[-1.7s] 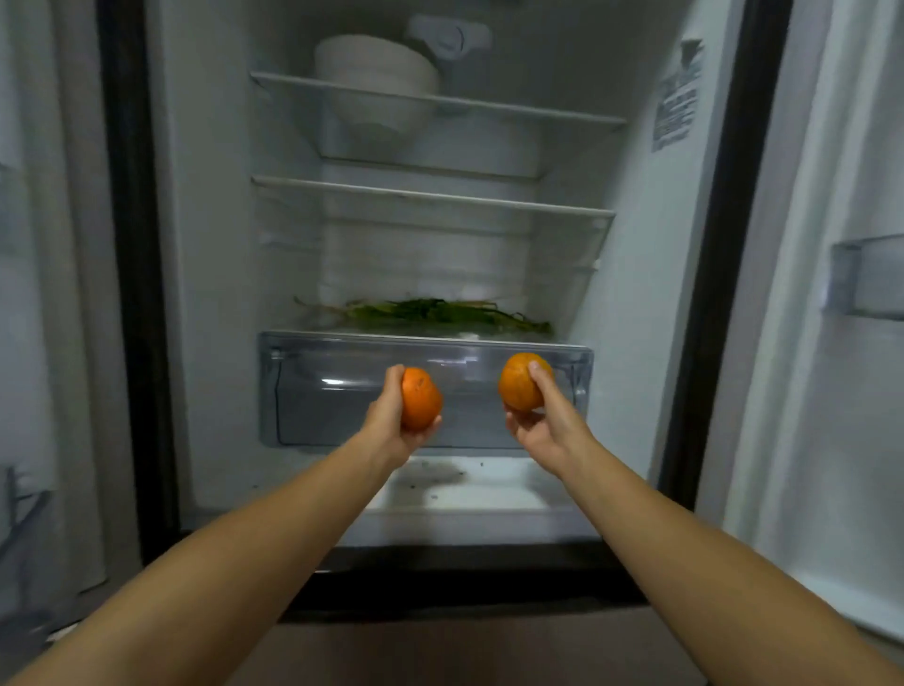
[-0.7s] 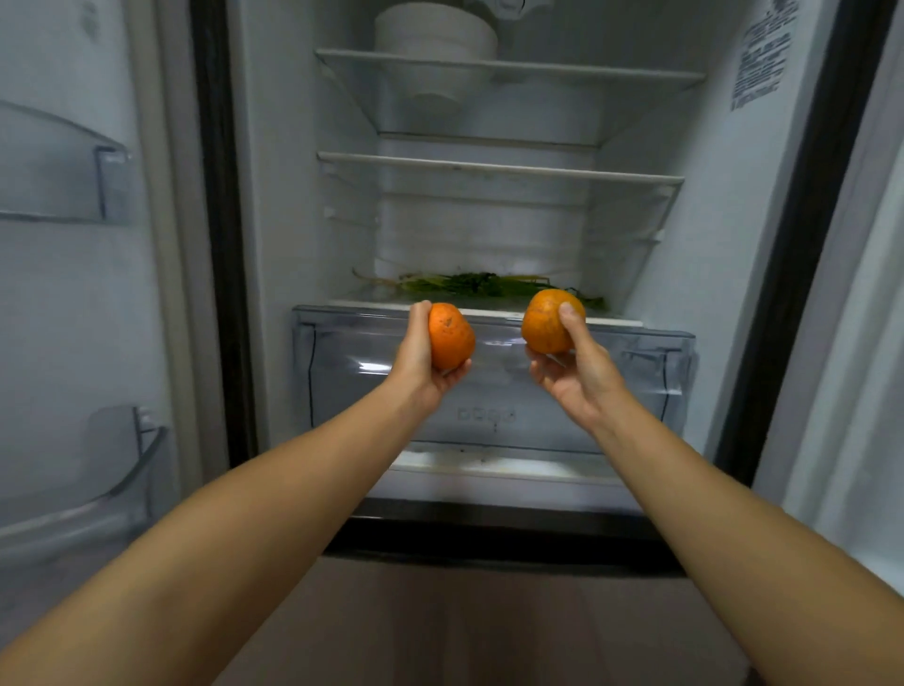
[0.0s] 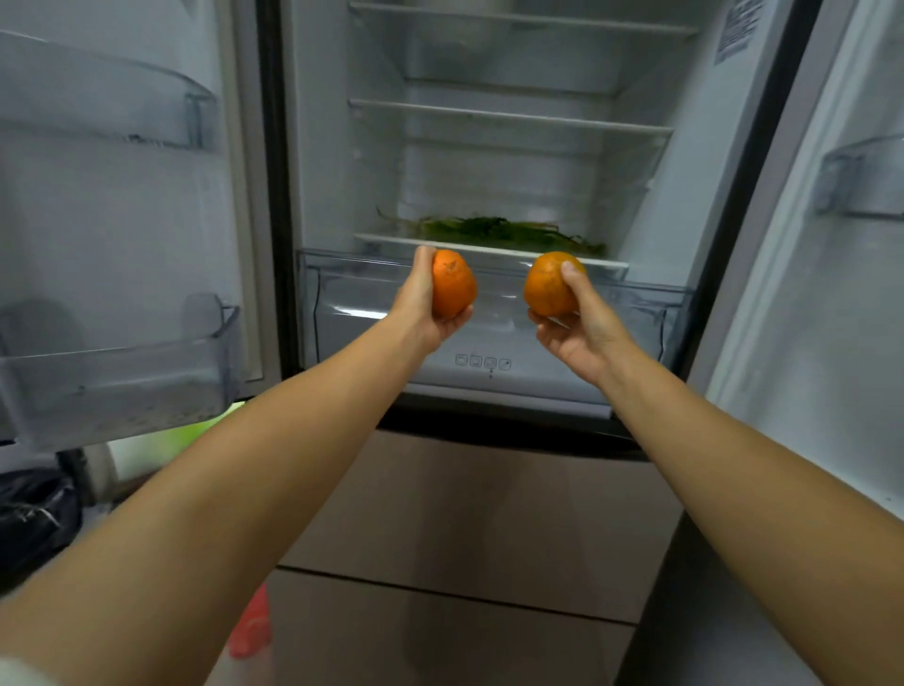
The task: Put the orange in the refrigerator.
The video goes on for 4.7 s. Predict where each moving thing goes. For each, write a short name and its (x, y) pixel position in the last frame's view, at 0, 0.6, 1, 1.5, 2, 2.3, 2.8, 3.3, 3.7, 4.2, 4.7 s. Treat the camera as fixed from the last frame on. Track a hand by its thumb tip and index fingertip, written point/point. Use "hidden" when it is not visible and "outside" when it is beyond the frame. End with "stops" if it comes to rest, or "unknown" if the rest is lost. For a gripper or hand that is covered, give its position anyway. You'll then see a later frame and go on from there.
orange: (451, 284) (470, 233) (473, 313) (482, 320) (474, 310) (474, 310) (474, 310) hidden hidden hidden hidden
orange: (554, 284) (533, 252) (518, 320) (508, 320) (521, 318) (521, 318) (521, 318) hidden hidden hidden hidden
left hand: (440, 243)/(443, 269) (494, 245)/(488, 219) (480, 324)/(494, 311) (484, 331)/(496, 308) (491, 272)/(494, 256) (486, 215)/(476, 220) (340, 405)/(326, 403) unknown
right hand: (555, 269)/(549, 284) (518, 266)/(516, 245) (512, 328)/(502, 317) (503, 324)/(501, 302) (517, 273)/(520, 274) (527, 234)/(525, 244) (463, 387)/(456, 388) unknown

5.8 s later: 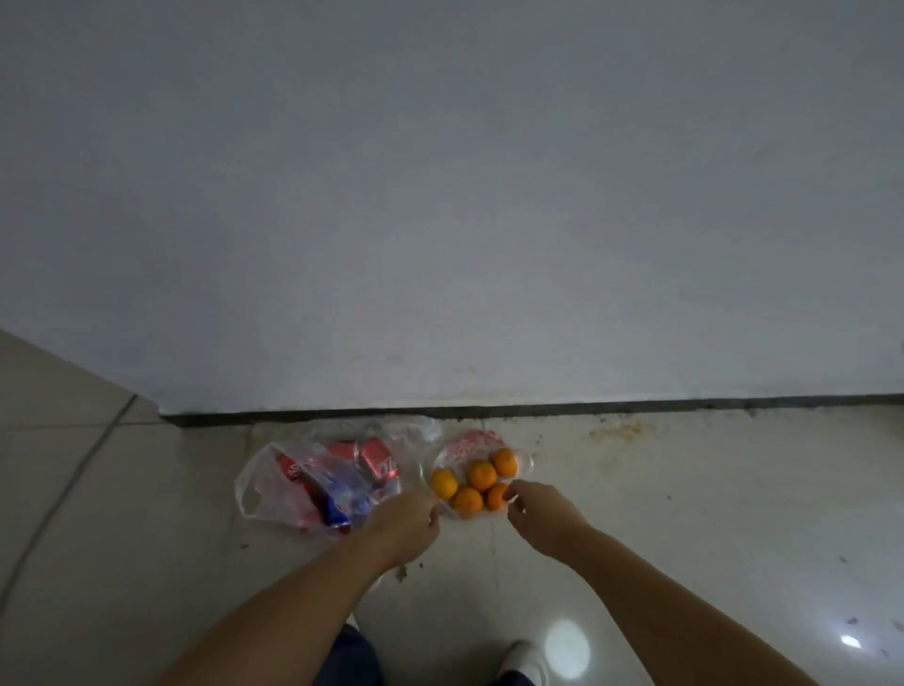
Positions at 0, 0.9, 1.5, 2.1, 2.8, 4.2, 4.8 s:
orange: (444, 484) (443, 481) (442, 480) (420, 487) (640, 578) hidden hidden
orange: (468, 502) (459, 503) (463, 490) (464, 499) outside hidden hidden
left hand: (439, 512)/(437, 524) (448, 498)/(458, 479) (442, 488)/(455, 459) (432, 500)/(423, 460) (660, 644)/(684, 532) unknown
right hand: (512, 502)/(509, 501) (466, 517)/(459, 482) (453, 497)/(459, 473) (452, 510)/(463, 478) outside unknown

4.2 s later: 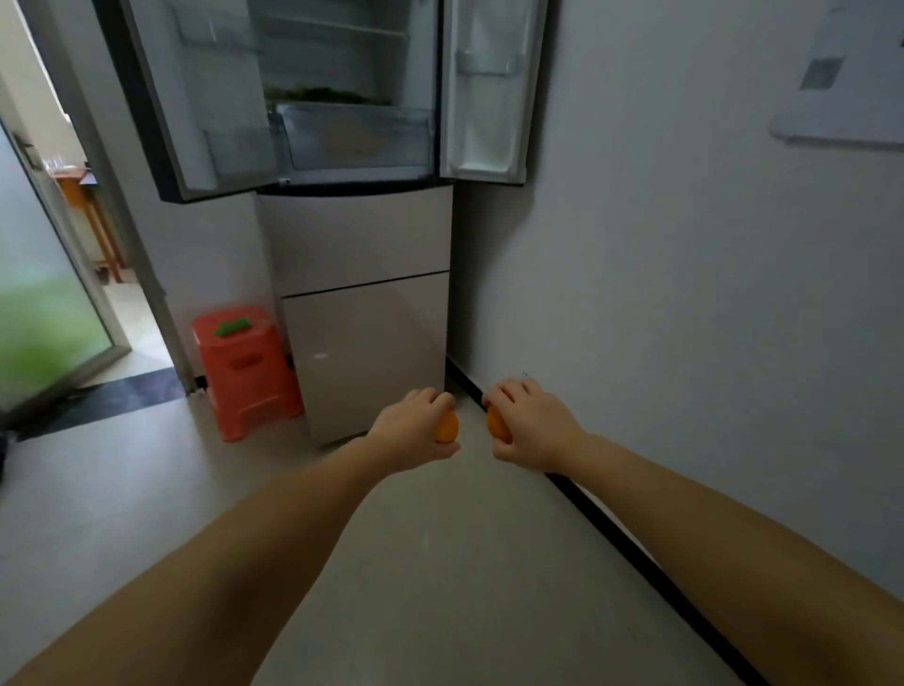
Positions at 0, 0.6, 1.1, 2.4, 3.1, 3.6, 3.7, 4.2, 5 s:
orange: (445, 426) (421, 213) (386, 127) hidden (319, 144) (319, 144) (319, 144) hidden hidden
orange: (497, 421) (453, 213) (405, 136) (339, 147) (345, 143) (345, 143) hidden hidden hidden
left hand: (461, 443)/(453, 404) (427, 232)/(424, 207) (387, 144)/(381, 120) unknown
right hand: (491, 442)/(483, 396) (448, 227)/(445, 200) (399, 149)/(396, 128) (336, 158)/(326, 155) (341, 109)/(338, 111) (357, 100)/(352, 101) (364, 123)/(358, 125) (313, 276)/(298, 280) outside

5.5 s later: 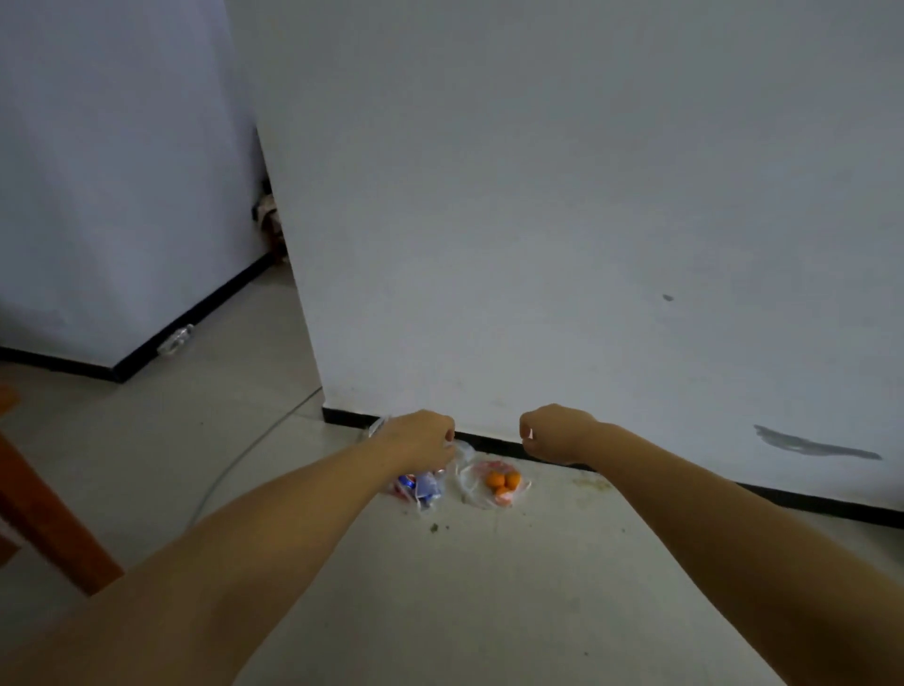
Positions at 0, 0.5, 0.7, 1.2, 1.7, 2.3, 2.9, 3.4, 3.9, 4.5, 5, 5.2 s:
orange: (496, 481) (496, 481) (496, 481) (496, 481) (499, 485) (485, 468) (510, 386) (586, 389) outside hidden hidden hidden
orange: (504, 495) (504, 495) (504, 495) (504, 495) (499, 499) (507, 473) (537, 401) (607, 445) outside hidden hidden hidden
left hand: (451, 447)/(449, 439) (472, 371)/(471, 375) (485, 383)/(483, 390) (491, 459)/(492, 463) (497, 489)/(505, 475) (485, 475)/(490, 456) (509, 393)/(513, 379) (577, 402)/(601, 384) outside unknown
right hand: (527, 438)/(530, 437) (536, 392)/(538, 399) (548, 398)/(548, 406) (512, 461)/(510, 467) (498, 501)/(507, 492) (502, 478)/(513, 467) (529, 406)/(546, 397) (589, 444)/(632, 451) outside unknown

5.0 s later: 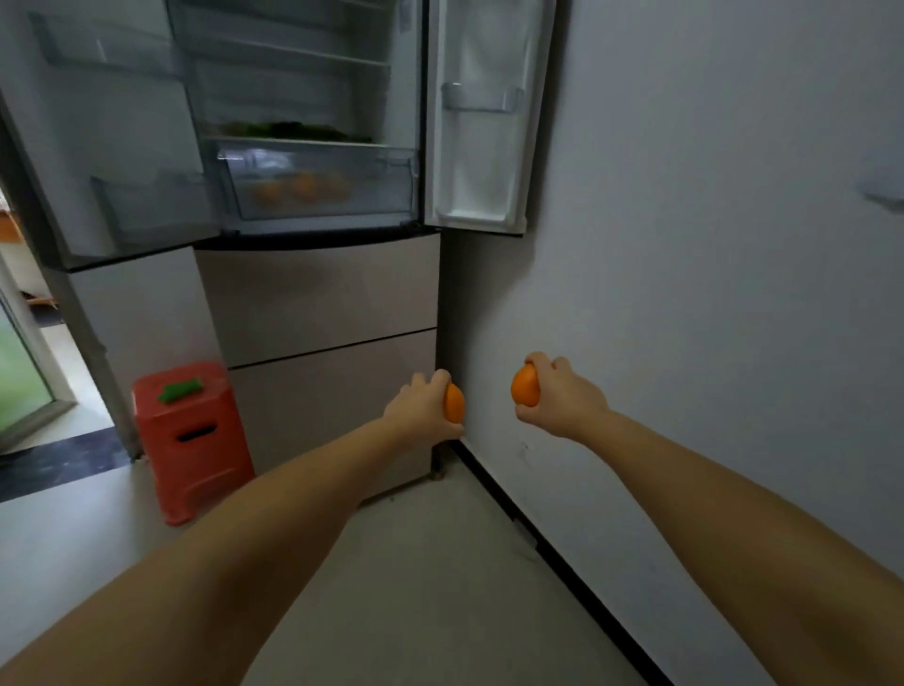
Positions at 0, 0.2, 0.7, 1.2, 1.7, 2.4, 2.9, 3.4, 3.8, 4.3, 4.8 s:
orange: (453, 403) (449, 334) (393, 213) (343, 117) (341, 152) (338, 192) (338, 192) (338, 192) (338, 192) hidden hidden
orange: (525, 385) (501, 320) (425, 209) (368, 117) (367, 172) (362, 191) (362, 191) (362, 191) (362, 191) hidden hidden
left hand: (462, 428)/(448, 385) (457, 354)/(445, 319) (399, 230)/(387, 201) (348, 134)/(337, 109) unknown
right hand: (513, 406)/(527, 360) (493, 339)/(501, 300) (420, 225)/(419, 195) (363, 132)/(365, 106) (364, 180)/(360, 176) (351, 172)/(351, 173) (354, 136)/(355, 134) (340, 139)/(336, 141) (317, 290)/(309, 293) (236, 684)/outside outside

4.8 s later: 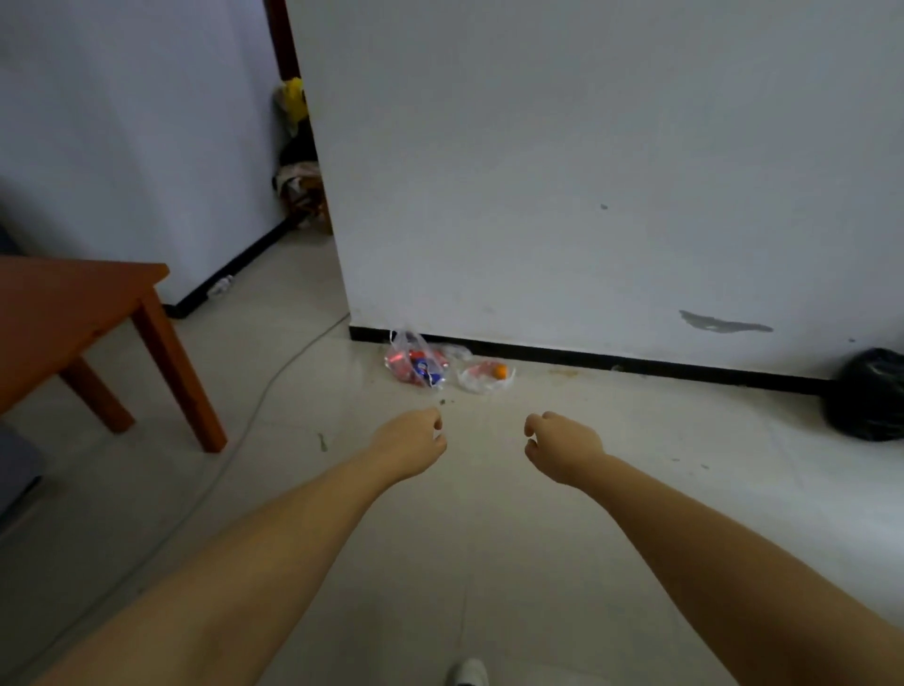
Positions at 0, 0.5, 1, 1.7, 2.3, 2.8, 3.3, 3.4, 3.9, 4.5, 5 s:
orange: (501, 372) (501, 372) (501, 372) (501, 372) (499, 373) (497, 374) (497, 358) (498, 352) (500, 289) (513, 261) (501, 391)
left hand: (442, 432)/(437, 423) (432, 300)/(430, 306) (438, 239)/(438, 246) (480, 281)/(478, 284) (490, 369)/(493, 367) (482, 379)/(484, 376) (482, 367)/(484, 364) (479, 354)/(482, 352) (481, 277)/(481, 278) (507, 234)/(508, 239) (519, 347)/(533, 358)
right hand: (528, 435)/(529, 430) (487, 302)/(485, 299) (493, 244)/(497, 249) (513, 286)/(512, 290) (493, 372)/(495, 367) (496, 377)/(497, 366) (491, 359)/(498, 353) (492, 353)/(499, 347) (494, 288)/(501, 284) (503, 258)/(522, 254) (486, 376)/(521, 386)

